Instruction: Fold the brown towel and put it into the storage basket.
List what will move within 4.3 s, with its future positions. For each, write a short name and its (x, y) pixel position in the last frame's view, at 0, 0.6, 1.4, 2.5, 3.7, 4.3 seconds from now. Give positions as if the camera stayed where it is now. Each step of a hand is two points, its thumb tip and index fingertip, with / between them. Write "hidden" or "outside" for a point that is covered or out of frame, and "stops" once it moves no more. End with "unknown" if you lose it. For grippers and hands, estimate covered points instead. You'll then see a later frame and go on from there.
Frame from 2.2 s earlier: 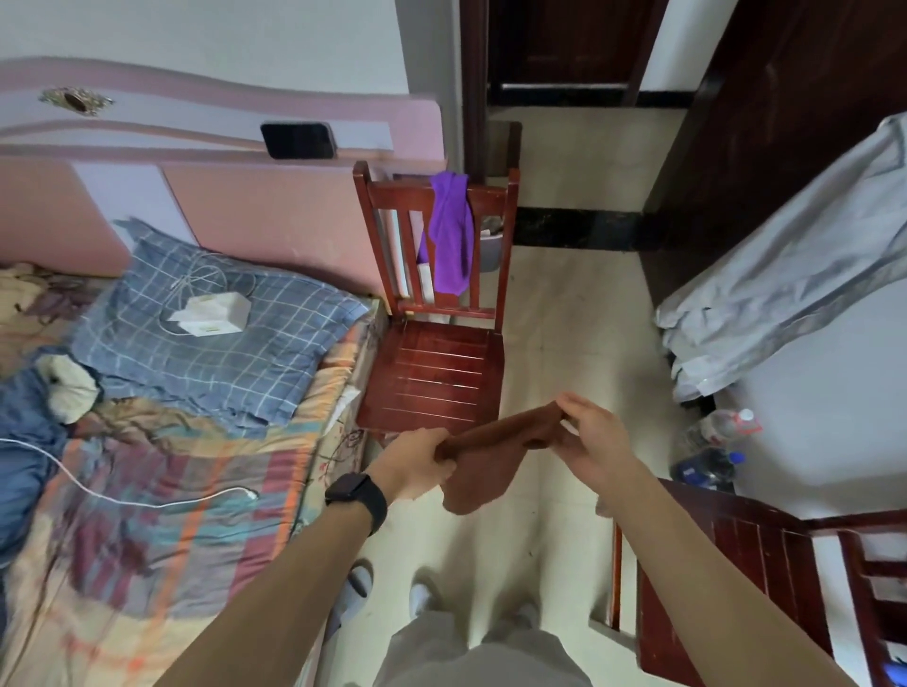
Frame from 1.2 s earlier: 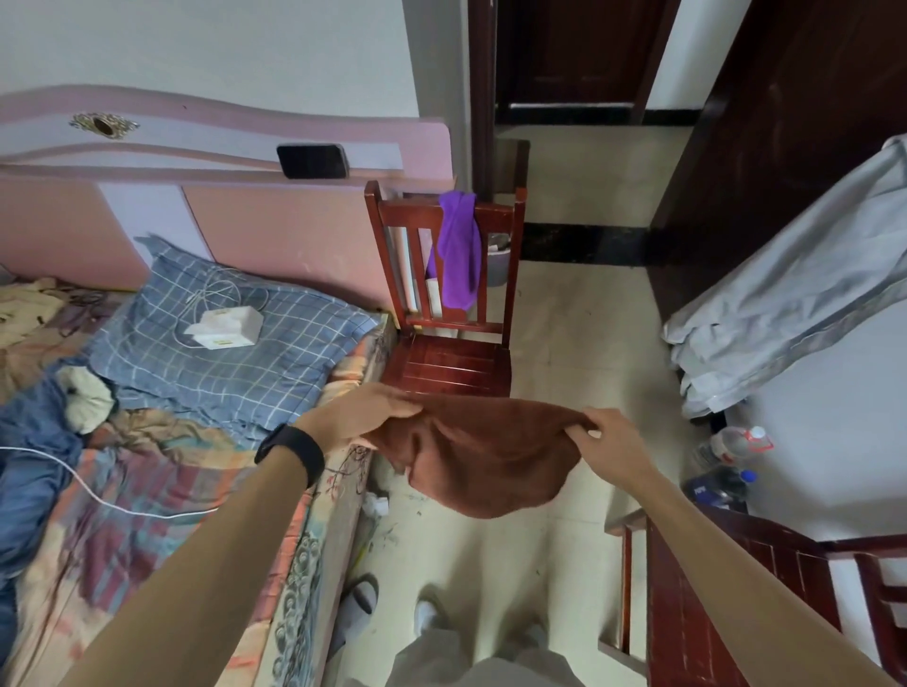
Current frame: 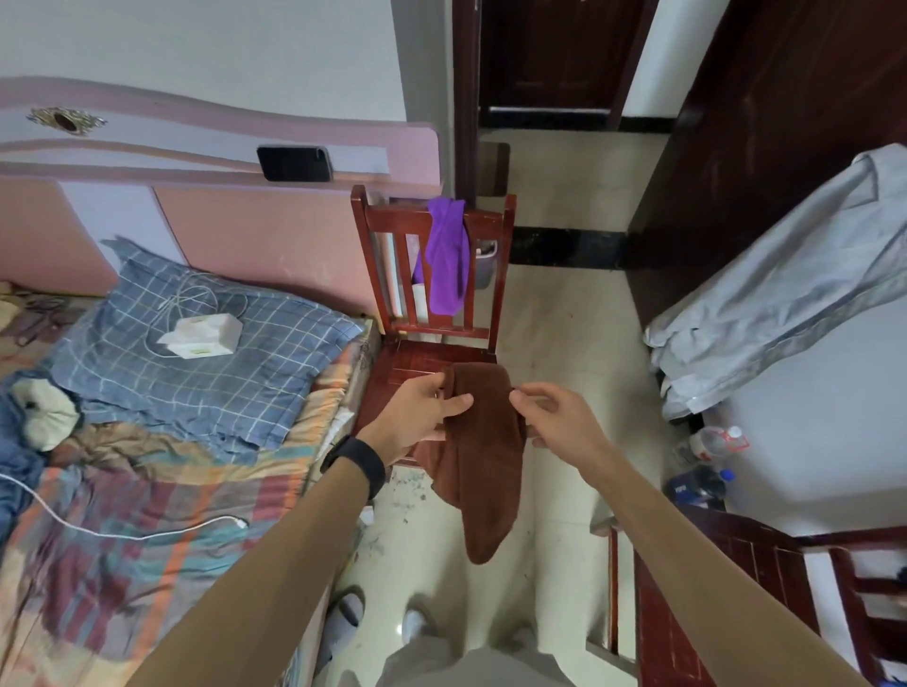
brown towel: (482, 446) (463, 427) (470, 410) (427, 435) (434, 399) (432, 389)
left hand: (472, 396)/(475, 384) (374, 390)/(377, 388) (350, 382)/(363, 382) (342, 407)/(339, 414) (377, 447)/(366, 444) (371, 424)/(370, 428)
right hand: (510, 392)/(511, 391) (603, 364)/(604, 370) (600, 362)/(597, 357) (513, 401)/(514, 405) (475, 465)/(481, 471) (488, 427)/(487, 428)

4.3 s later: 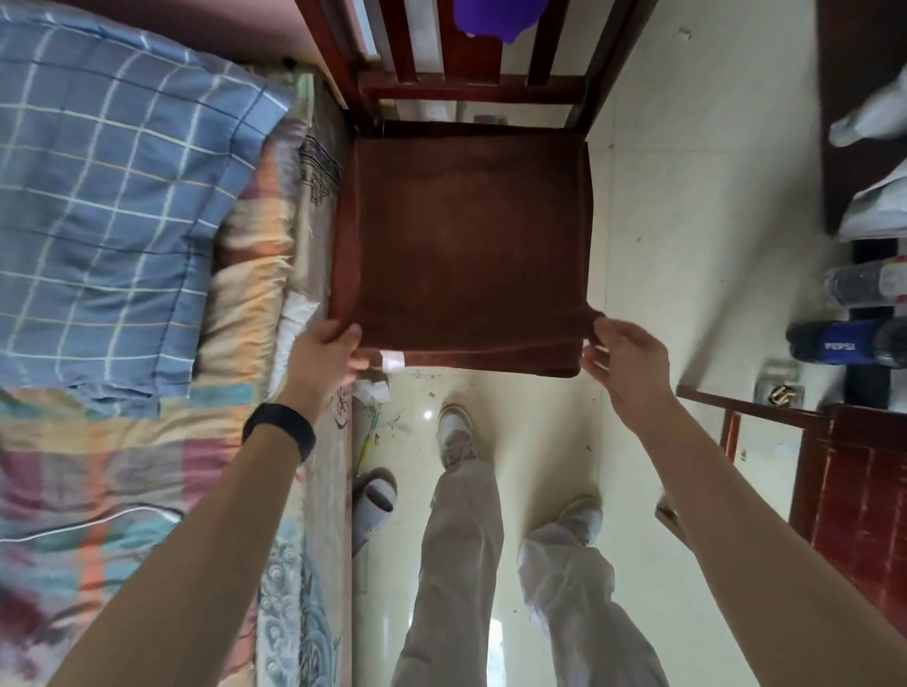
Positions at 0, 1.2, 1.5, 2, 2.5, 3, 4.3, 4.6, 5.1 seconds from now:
brown towel: (472, 248) (469, 251) (466, 249) (492, 379) outside outside (441, 102) (475, 249) (484, 338)
left hand: (357, 330)/(356, 338) (373, 349)/(370, 350) (358, 358)/(357, 353) (326, 424)/(322, 439) outside outside (125, 186)/(101, 168) (337, 354)/(345, 344) (358, 461)/(368, 446)
right hand: (596, 326)/(595, 329) (574, 359)/(575, 371) (579, 355)/(582, 361) (714, 413)/(716, 418) outside outside (843, 197)/(866, 188) (620, 343)/(630, 340) (628, 450)/(621, 436)

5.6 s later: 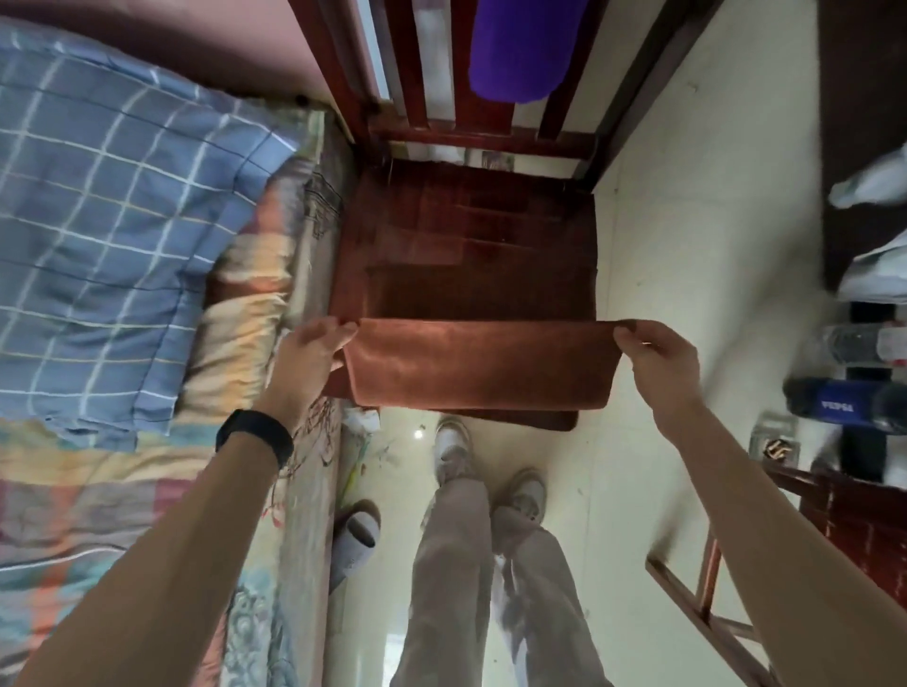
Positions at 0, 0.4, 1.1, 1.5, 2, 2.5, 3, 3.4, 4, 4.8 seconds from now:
brown towel: (482, 351) (479, 326) (475, 319) (476, 328) (486, 313) (490, 319) (497, 386) (498, 341) (497, 322) (493, 320)
left hand: (355, 324)/(353, 326) (367, 277)/(359, 278) (390, 279)/(364, 255) (433, 320)/(411, 282) (472, 279)/(498, 231) (463, 424)/(462, 429) (441, 484)/(427, 477) (446, 310)/(433, 323) (443, 265)/(437, 279) (480, 325)/(475, 281)
right hand: (620, 329)/(619, 326) (596, 265)/(593, 261) (572, 270)/(593, 252) (546, 297)/(561, 264) (557, 376)/(573, 380) (547, 416)/(553, 424) (558, 488)/(575, 479) (560, 312)/(565, 321) (558, 270)/(562, 281) (509, 316)/(525, 278)

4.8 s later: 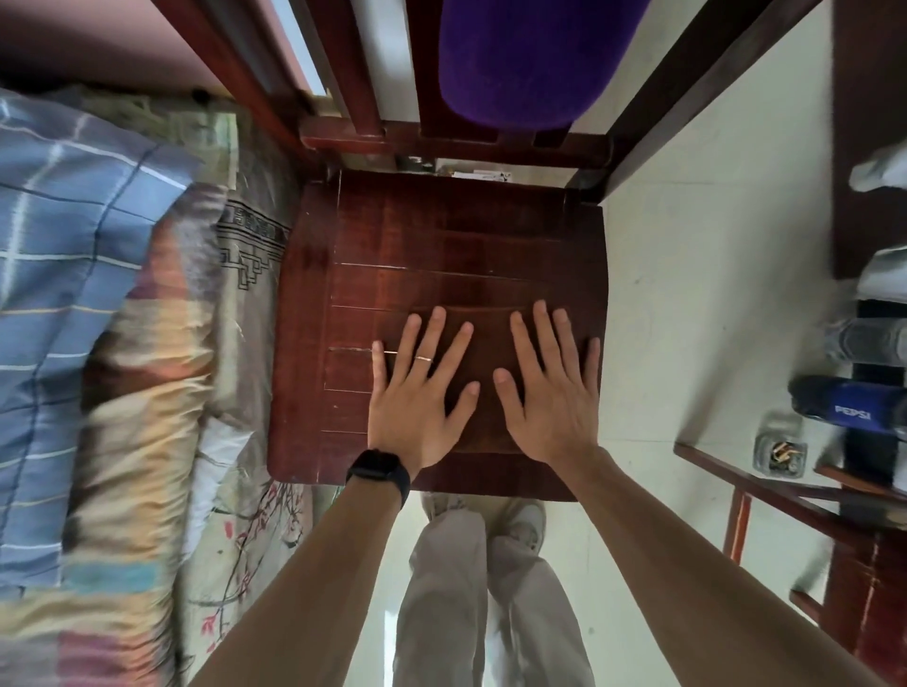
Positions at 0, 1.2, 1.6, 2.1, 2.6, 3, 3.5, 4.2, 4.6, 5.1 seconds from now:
brown towel: (485, 377) (534, 432) outside hidden hidden hidden outside outside outside outside
left hand: (469, 383)/(459, 328) (486, 415)/(476, 388) outside unknown
right hand: (504, 369)/(521, 319) (613, 452)/(605, 431) outside unknown

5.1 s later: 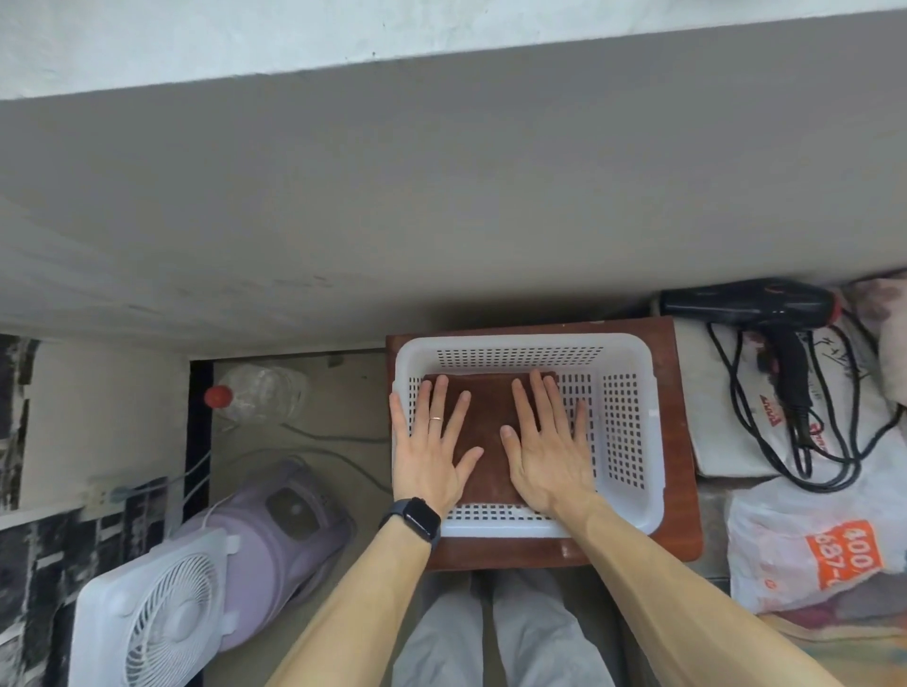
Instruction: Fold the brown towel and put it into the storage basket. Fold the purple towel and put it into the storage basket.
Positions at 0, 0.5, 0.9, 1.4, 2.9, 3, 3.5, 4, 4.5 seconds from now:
left hand: (481, 439)/(460, 385) (444, 463)/(440, 406) (219, 597)/(193, 526) outside unknown
right hand: (511, 425)/(523, 382) (544, 451)/(541, 400) (362, 534)/(347, 480) outside unknown

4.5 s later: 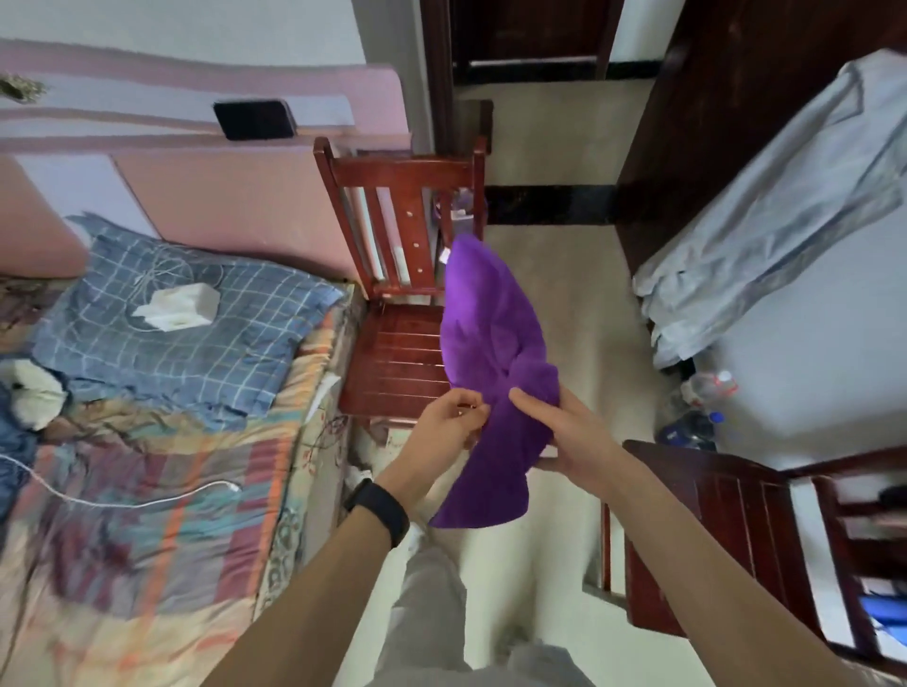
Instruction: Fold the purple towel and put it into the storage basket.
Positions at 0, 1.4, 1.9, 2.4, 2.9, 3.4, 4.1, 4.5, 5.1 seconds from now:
purple towel: (496, 382) (384, 565) (408, 571) (415, 564) (421, 550) (393, 407) (396, 447) (402, 403) (414, 338)
left hand: (485, 412)/(487, 413) (336, 477)/(340, 487) (312, 471)/(317, 481) (306, 534)/(309, 527) (295, 458)/(297, 466) (252, 356)/(254, 360) (250, 397)/(254, 400) (308, 372)/(312, 379) (365, 295)/(363, 297)
right hand: (508, 398)/(510, 387) (483, 524)/(478, 514) (534, 498)/(518, 520) (536, 521)/(533, 526) (583, 470)/(586, 469) (593, 350)/(595, 338) (553, 393)/(552, 393) (506, 368)/(507, 369) (485, 303)/(485, 303)

